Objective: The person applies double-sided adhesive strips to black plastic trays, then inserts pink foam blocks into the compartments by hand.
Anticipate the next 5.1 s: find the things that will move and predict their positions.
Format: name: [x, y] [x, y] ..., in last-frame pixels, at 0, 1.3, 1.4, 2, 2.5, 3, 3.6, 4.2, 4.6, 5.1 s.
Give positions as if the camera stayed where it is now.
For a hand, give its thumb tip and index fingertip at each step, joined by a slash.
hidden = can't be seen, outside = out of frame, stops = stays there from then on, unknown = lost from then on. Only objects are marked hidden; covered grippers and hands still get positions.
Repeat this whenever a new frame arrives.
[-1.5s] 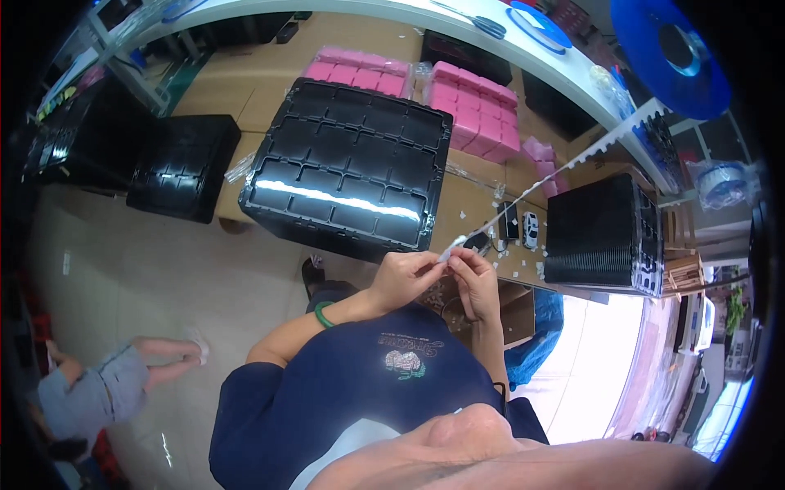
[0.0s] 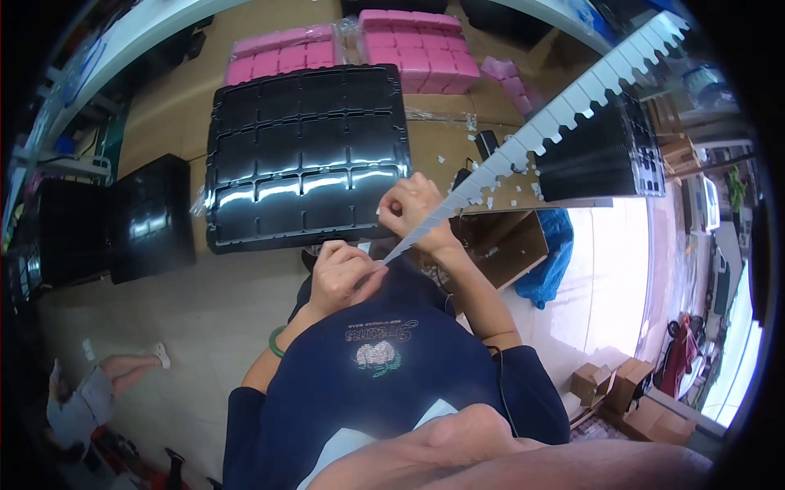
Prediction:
white serrated adhesive tape strip: [527, 137] [454, 129] [449, 130] [376, 139] [379, 161] [378, 169] [379, 171] [354, 178] [369, 163] [371, 151]
small white adhesive tab: hidden hidden hidden [268, 216] [263, 217] [318, 207] [260, 224] [379, 203] hidden hidden
left hand: [379, 270]/[377, 267] [315, 260]/[306, 250] [311, 260]/[301, 250] [265, 259]/[257, 253] [272, 259]/[265, 253] [269, 258]/[262, 250] [271, 264]/[265, 256] [263, 263]/[257, 255] [262, 254]/[262, 240] [260, 253]/[253, 238]
right hand: [385, 210]/[390, 209] [346, 239]/[334, 230] [341, 239]/[332, 231] [273, 210]/[277, 206] [264, 209]/[270, 202] [323, 203]/[328, 202] [267, 221]/[267, 216] [389, 207]/[392, 205] [353, 234]/[350, 212] [290, 235]/[290, 227]

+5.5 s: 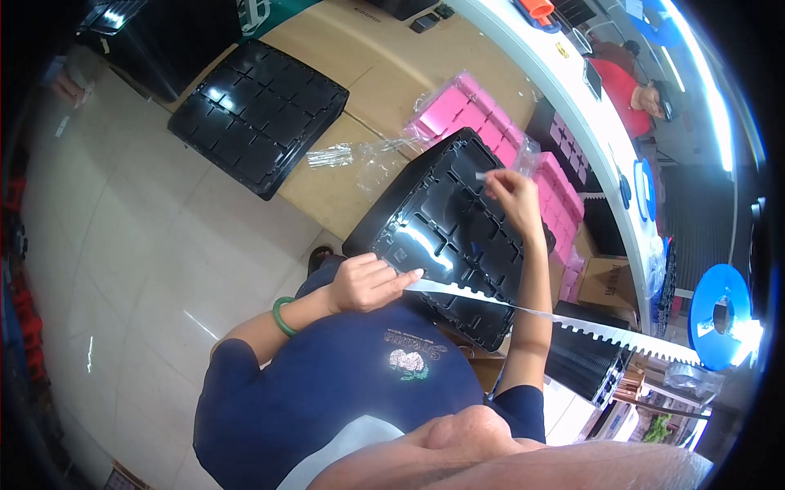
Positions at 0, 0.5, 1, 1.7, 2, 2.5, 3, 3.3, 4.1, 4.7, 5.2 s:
white serrated adhesive tape strip: [554, 318] [557, 314] [555, 315] [555, 314] [557, 310] [556, 315] [559, 309] [561, 299] [584, 346] [566, 338] [573, 319]
small white adhesive tab: [481, 176] [475, 159] [477, 163] [478, 162] [478, 162] [475, 164] [479, 161] hidden hidden hidden hidden
left hand: [396, 278]/[420, 268] [401, 276]/[425, 265] [402, 277]/[425, 264] [403, 277]/[426, 264] [402, 276]/[424, 264] [399, 277]/[424, 267] [404, 275]/[421, 265] [406, 270]/[428, 261] [440, 324]/[467, 327] [435, 310]/[467, 308] [432, 295]/[465, 291]
right hand: [487, 180]/[486, 180] [483, 156]/[483, 157] [486, 161]/[486, 162] [485, 159]/[488, 160] [487, 176]/[488, 179] [482, 161]/[484, 160] [483, 155]/[489, 158] [474, 155]/[479, 158] [460, 332]/[460, 322] [465, 320]/[473, 305] [494, 302]/[495, 297]

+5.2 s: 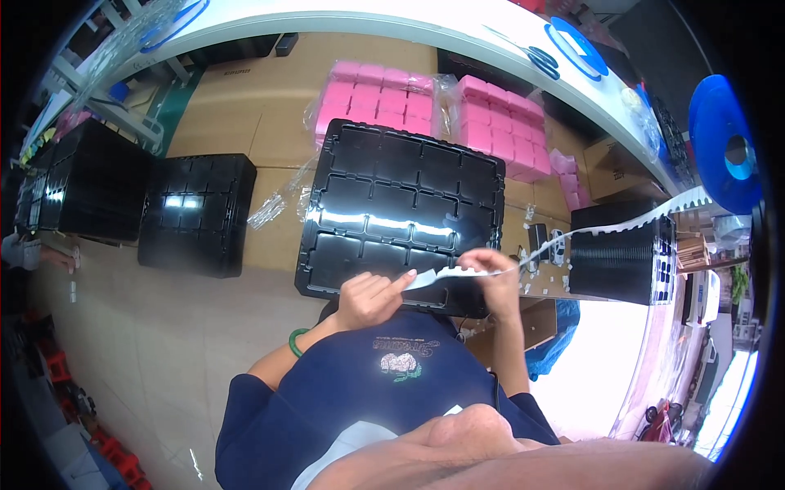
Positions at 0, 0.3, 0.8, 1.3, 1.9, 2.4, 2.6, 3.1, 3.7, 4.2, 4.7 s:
white serrated adhesive tape strip: [564, 238] [561, 229] [576, 211] [589, 187] [629, 228] [620, 208] stops
small white adhesive tab: hidden hidden hidden [467, 270] [514, 195] [479, 178] [479, 179] [481, 182] hidden hidden hidden
left hand: [393, 289]/[415, 271] [393, 286]/[413, 268] [428, 301]/[440, 269] [481, 256]/[477, 262] [510, 279]/[521, 257] [394, 269]/[405, 256] [382, 261]/[392, 247] [386, 248]/[396, 237] [342, 142]/[352, 125] [355, 130]/[357, 127] [369, 97]/[368, 96]
right hand: [467, 262]/[467, 256] [460, 269]/[449, 253] [465, 287]/[457, 274] [473, 279]/[478, 271] [525, 201]/[527, 197] [485, 177]/[487, 175] [488, 177]/[489, 175] [485, 181]/[488, 182] [547, 340]/[551, 337] [538, 275]/[537, 273] [510, 175]/[508, 172]

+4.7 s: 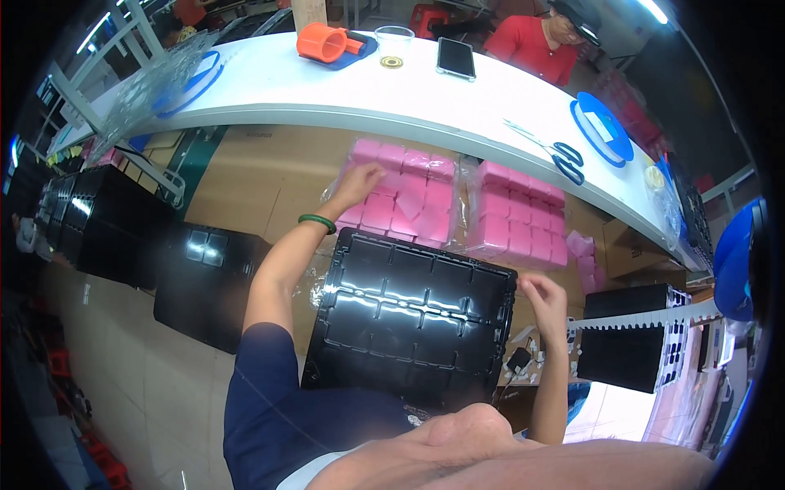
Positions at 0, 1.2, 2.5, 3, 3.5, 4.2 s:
pink slotted foam sheet: [402, 194] [434, 241] [415, 338] [415, 333] [412, 330] [411, 328]
left hand: [384, 185]/[383, 183] [418, 259]/[430, 251] [334, 372]/[350, 366] [333, 395]/[351, 382] [351, 395]/[365, 384] [351, 397]/[366, 384]
right hand: [521, 282]/[519, 277] [508, 291]/[509, 281] [484, 410]/[484, 403] [480, 415]/[478, 405] [467, 403]/[463, 393] [442, 406]/[429, 390]

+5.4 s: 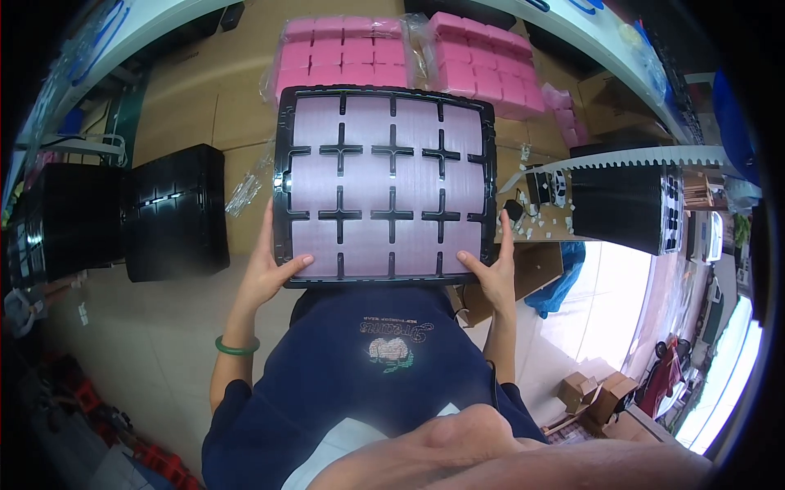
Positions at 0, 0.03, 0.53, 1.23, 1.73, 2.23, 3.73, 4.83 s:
black plastic tray: [389, 183] [389, 183] [389, 183] [389, 183] [389, 183] [389, 183] [127, 215] [168, 218]
pink slotted foam sheet: [390, 184] [390, 184] [390, 184] [390, 184] [390, 184] [390, 184] [83, 262] hidden
left hand: [306, 258]/[274, 200] [306, 258]/[272, 199] [317, 139]/[275, 100] [314, 123]/[293, 80] [307, 110]/[281, 82] [299, 244]/[258, 200] [90, 377]/[76, 340] [219, 232]/[200, 224]
right hand: [459, 259]/[500, 213] [460, 260]/[501, 212] [459, 141]/[490, 107] [459, 129]/[481, 94] [467, 127]/[496, 99] [463, 258]/[508, 211] [505, 218]/[537, 192] [537, 202]/[559, 195]

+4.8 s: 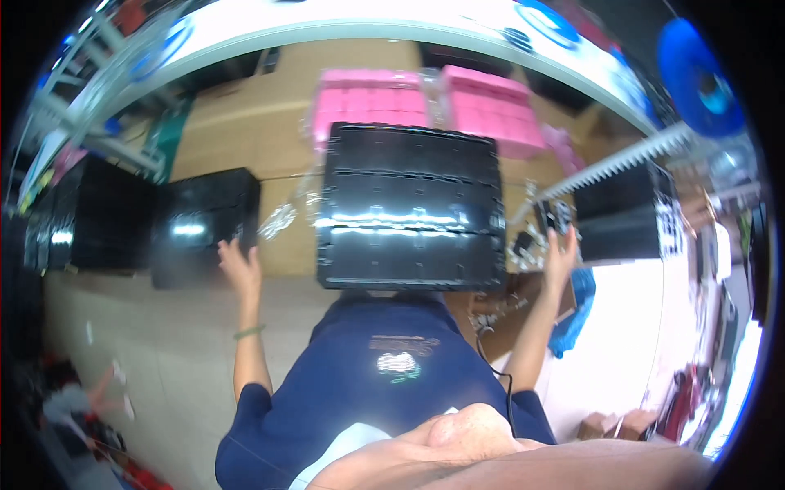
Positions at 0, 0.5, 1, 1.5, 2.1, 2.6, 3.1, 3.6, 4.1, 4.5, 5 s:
white serrated adhesive tape strip: [607, 165] [622, 160] [654, 227] [632, 268] [614, 275] [610, 233] [605, 223] [613, 240] [607, 223] [610, 233] [605, 225]
left hand: [255, 247]/[237, 238] [480, 274]/[483, 246] [520, 292]/[518, 290] [455, 298]/[452, 300] [452, 299]/[449, 294] [467, 288]/[473, 281] [477, 288]/[475, 281] [481, 301]/[481, 295] [481, 290]/[475, 272] [485, 289]/[476, 273] [483, 281]/[474, 266]
right hand: [549, 234]/[568, 227] [547, 219]/[544, 216] [529, 285]/[525, 279] [501, 268]/[501, 266] [523, 275]/[525, 269] [492, 264]/[496, 264] [489, 256]/[494, 249] [490, 269]/[494, 260] [484, 256]/[489, 253] [484, 260]/[491, 255] [482, 254]/[490, 250]

